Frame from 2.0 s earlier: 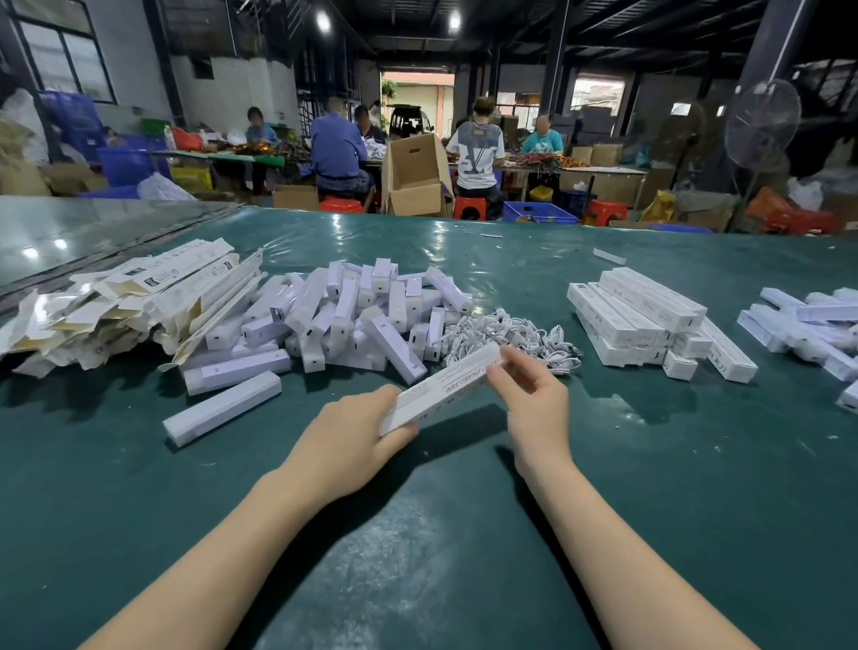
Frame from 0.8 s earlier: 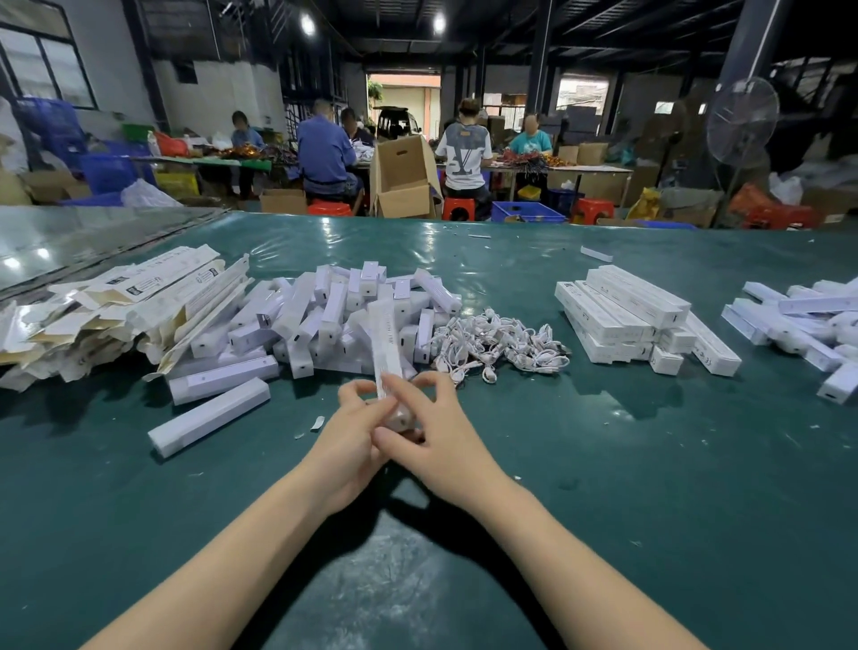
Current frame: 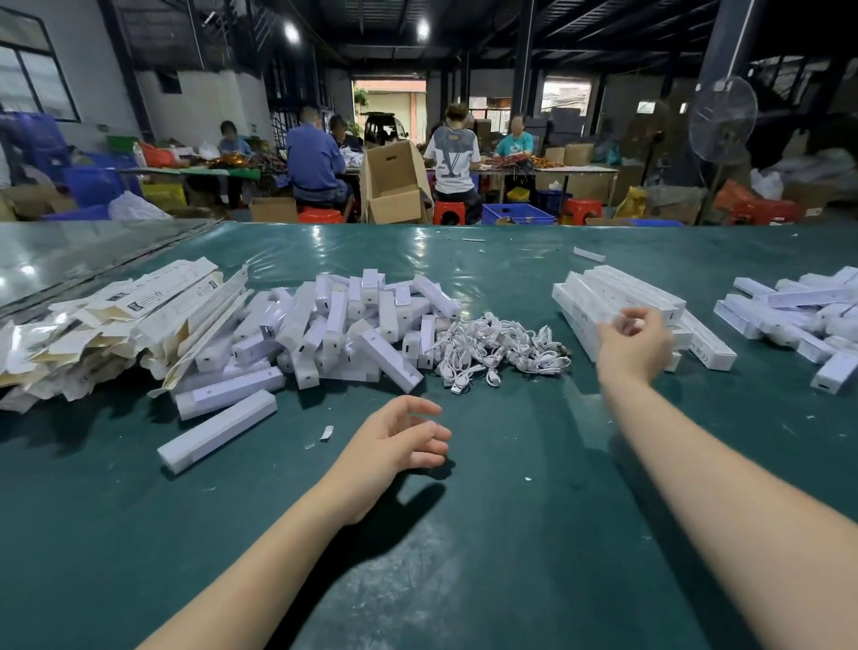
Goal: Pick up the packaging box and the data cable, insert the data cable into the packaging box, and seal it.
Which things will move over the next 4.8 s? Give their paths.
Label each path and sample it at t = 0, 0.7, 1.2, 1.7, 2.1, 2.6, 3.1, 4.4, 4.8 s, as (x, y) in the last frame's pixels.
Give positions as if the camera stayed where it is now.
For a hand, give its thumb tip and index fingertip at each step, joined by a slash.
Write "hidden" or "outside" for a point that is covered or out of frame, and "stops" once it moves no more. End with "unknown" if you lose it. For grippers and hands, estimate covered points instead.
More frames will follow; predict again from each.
long white packaging box: (590, 316) (568, 326) stops
white bar lamp: (217, 430) (217, 430) (310, 445) (310, 436) stops
long white packaging box: hidden hidden hidden (215, 322) (506, 299) (508, 392) (512, 385) stops
left hand: (436, 426)/(443, 415) (372, 404)/(379, 398) (318, 380)/(299, 350) (231, 363)/(215, 369) (416, 365)/(445, 333) (445, 418)/(442, 397) (446, 426)/(434, 397) (406, 393)/(411, 382) (415, 386)/(408, 387)
right hand: (611, 327)/(618, 313) (518, 400)/(503, 394) (513, 404)/(497, 401) (503, 409)/(486, 407) (491, 352)/(477, 356) (499, 371)/(504, 378) (511, 384)/(504, 360) stops

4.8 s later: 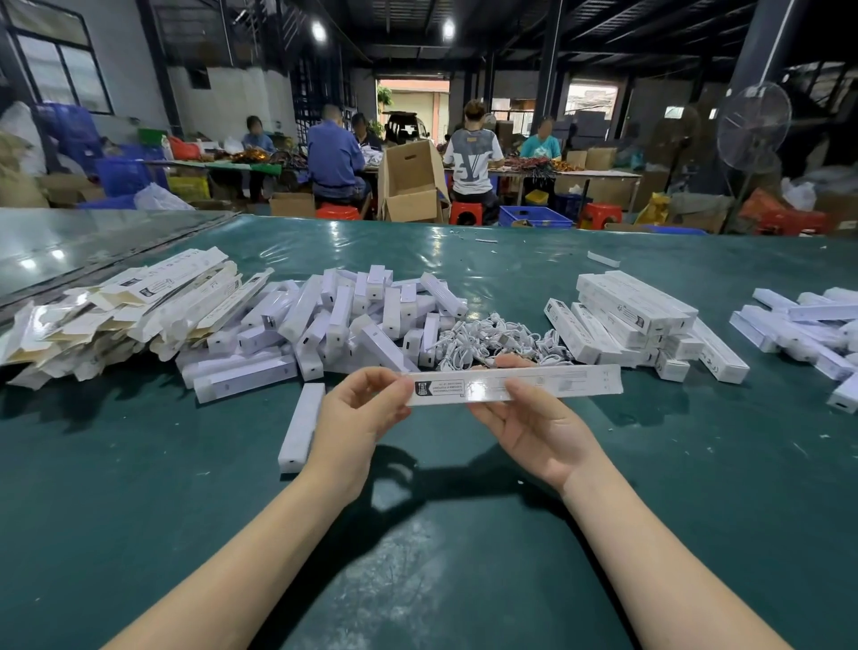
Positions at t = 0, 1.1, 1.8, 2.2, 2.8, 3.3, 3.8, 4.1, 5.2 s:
white bar lamp: (300, 428) (300, 428) (306, 397) (383, 392) (400, 423) (412, 428) (414, 403) hidden hidden
long white packaging box: (512, 385) (518, 380) (509, 383) (512, 420) (519, 425) (514, 432) (511, 424) (507, 427) (535, 435)
left hand: (410, 383)/(402, 384) (454, 418)/(423, 341) (313, 409)/(281, 395) (391, 406)/(396, 377) (402, 431)/(410, 406) (423, 438)/(436, 411) (395, 398)/(390, 380) (432, 413)/(411, 378) (453, 389)/(470, 378)
right hand: (501, 385)/(498, 363) (502, 382)/(503, 358) (480, 375)/(516, 386) (478, 394)/(497, 411) (475, 397)/(512, 436) (451, 444)/(466, 411) (452, 420)/(473, 409) (440, 428)/(456, 408) (490, 436)/(498, 430)

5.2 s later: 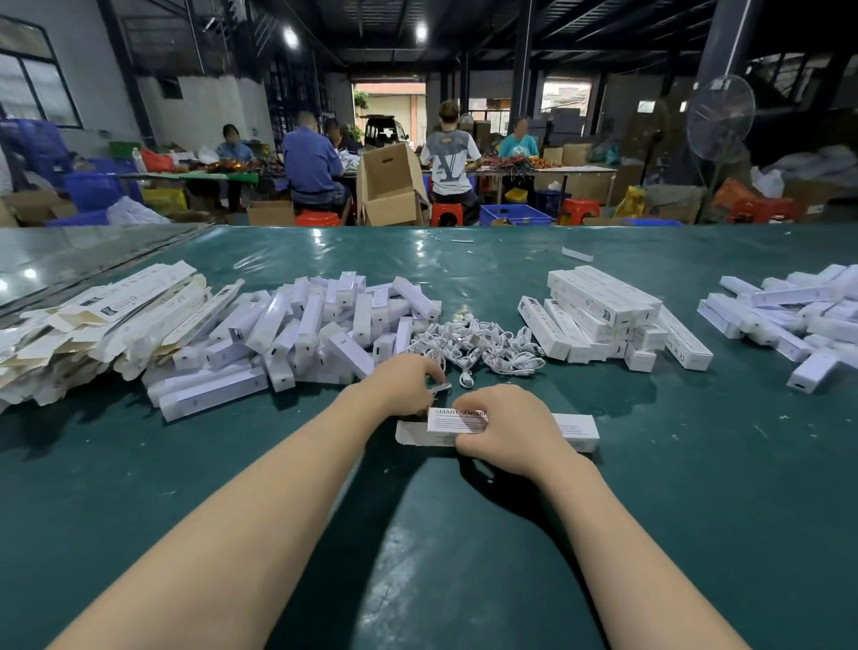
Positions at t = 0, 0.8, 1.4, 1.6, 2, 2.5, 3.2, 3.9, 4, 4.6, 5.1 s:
long white packaging box: (504, 430) (492, 418) (486, 422) (488, 425) (486, 431) (486, 424) (486, 431) (484, 434) (483, 435) (485, 434) (490, 433)
coiled white data cable: (438, 385) (391, 383) (388, 394) (393, 402) (381, 430) (384, 394) (391, 416) (394, 424) (393, 422) hidden hidden
left hand: (425, 389)/(442, 378) (383, 371)/(389, 363) (375, 381)/(352, 371) (384, 389)/(369, 375) (390, 423)/(404, 404) (367, 378)/(353, 368) (393, 421)/(397, 415) (389, 437)/(399, 423) (386, 435)/(396, 421) (398, 433)/(397, 428) (392, 448)/(405, 405)
right hand: (460, 434)/(468, 427) (445, 409)/(440, 384) (430, 417)/(450, 391) (431, 421)/(449, 395) (429, 429)/(445, 399) (430, 421)/(450, 398) (427, 429)/(444, 401) (424, 434)/(436, 414) (424, 434)/(436, 414) (424, 435)/(436, 415) (433, 430)/(444, 412)

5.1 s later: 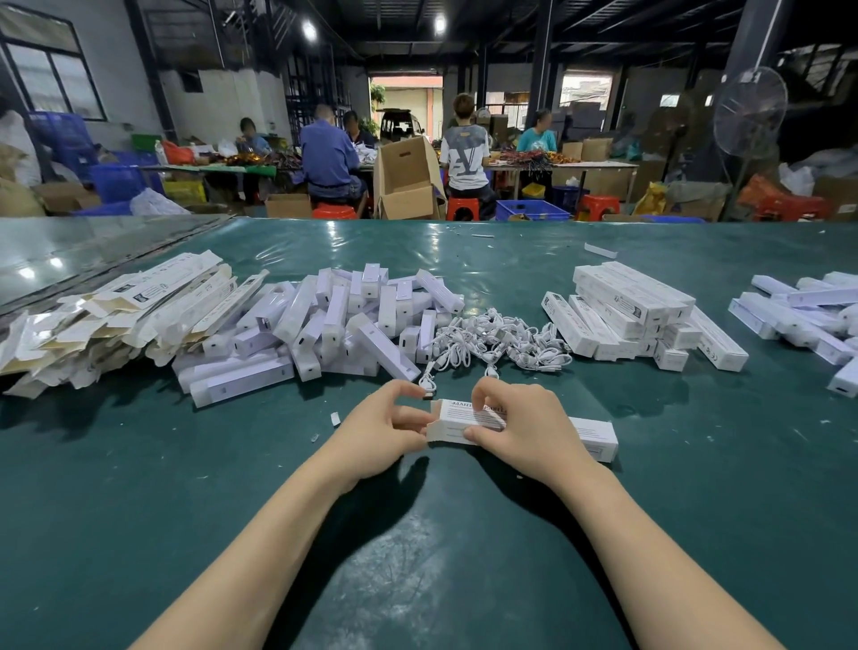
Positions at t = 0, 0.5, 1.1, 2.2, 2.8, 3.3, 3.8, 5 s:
long white packaging box: (520, 430) (515, 439) (522, 430) (522, 411) (536, 409) (434, 381) (439, 375) (590, 301)
left hand: (420, 442)/(433, 399) (423, 455)/(435, 429) (436, 431)/(437, 432) (435, 377)/(439, 387) (494, 407)/(472, 373) (368, 360)/(356, 335) (371, 359)/(361, 333) (390, 369)/(372, 350)
right hand: (461, 425)/(473, 407) (455, 440)/(451, 415) (429, 439)/(447, 419) (439, 401)/(458, 388) (465, 397)/(475, 380) (475, 406)/(477, 377) (493, 407)/(487, 376) (513, 403)/(501, 397)

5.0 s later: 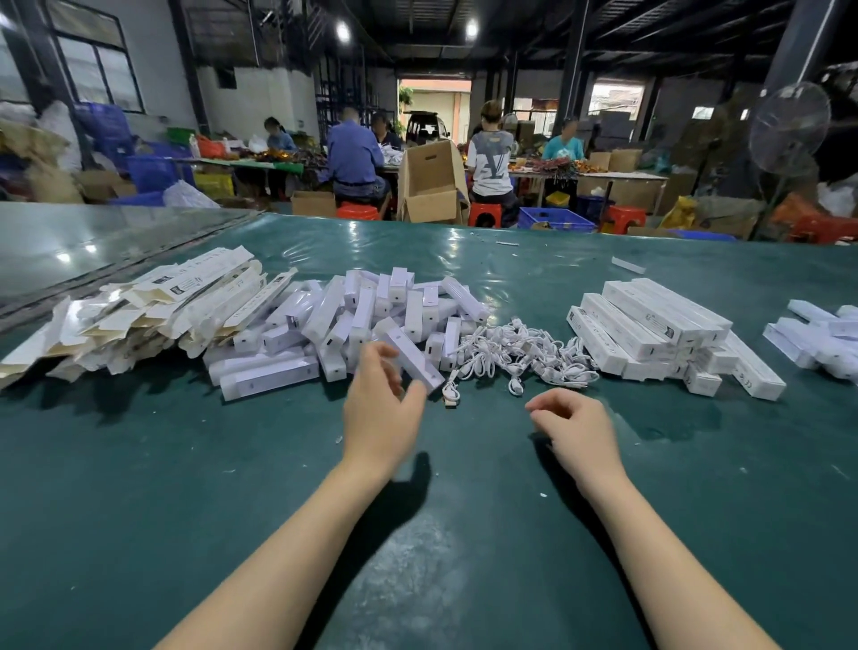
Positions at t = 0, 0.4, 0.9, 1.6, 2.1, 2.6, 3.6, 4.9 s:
long white packaging box: hidden (261, 295) (270, 248) (264, 331) (619, 384) (558, 377) (578, 382) (567, 394)
left hand: (414, 376)/(398, 356) (284, 329)/(243, 303) (301, 335)/(263, 299) (291, 348)/(271, 337) (516, 472)/(506, 481) (492, 428)/(479, 423) (455, 390)/(464, 389) (425, 386)/(446, 393)
right hand: (536, 417)/(525, 412) (531, 415)/(517, 407) (526, 415)/(514, 410) (520, 418)/(509, 418) (582, 358)/(578, 375) (516, 381)/(496, 374) (488, 404)/(481, 371) (463, 413)/(452, 372)

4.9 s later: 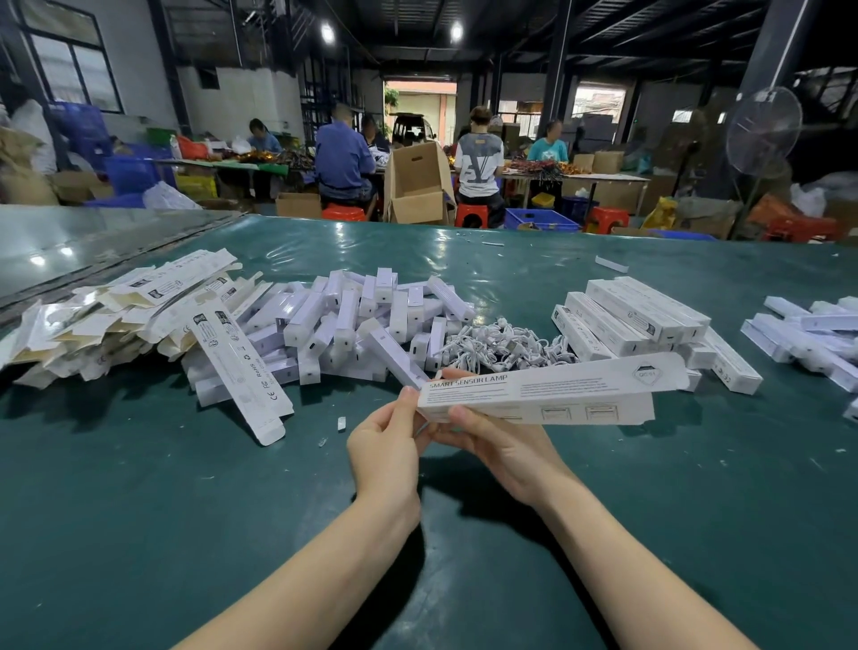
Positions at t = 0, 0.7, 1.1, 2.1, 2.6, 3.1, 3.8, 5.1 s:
long white packaging box: (552, 391) (576, 386) (540, 389) (474, 357) (461, 366) (461, 370) (445, 396) (479, 378)
white bar lamp: (394, 355) (394, 355) (394, 355) (394, 355) (392, 357) (321, 327) (336, 318) hidden
left hand: (411, 386)/(433, 393) (443, 371)/(487, 363) (432, 382)/(476, 390) (410, 400)/(408, 359) (428, 391)/(426, 369) (371, 318)/(363, 311) (327, 304)/(366, 321) (425, 331)/(422, 294)
right hand: (449, 412)/(437, 372) (464, 395)/(472, 367) (450, 406)/(456, 380) (481, 402)/(513, 410) (474, 408)/(502, 413) (474, 411)/(494, 410) (456, 432)/(470, 426) (478, 402)/(488, 409)

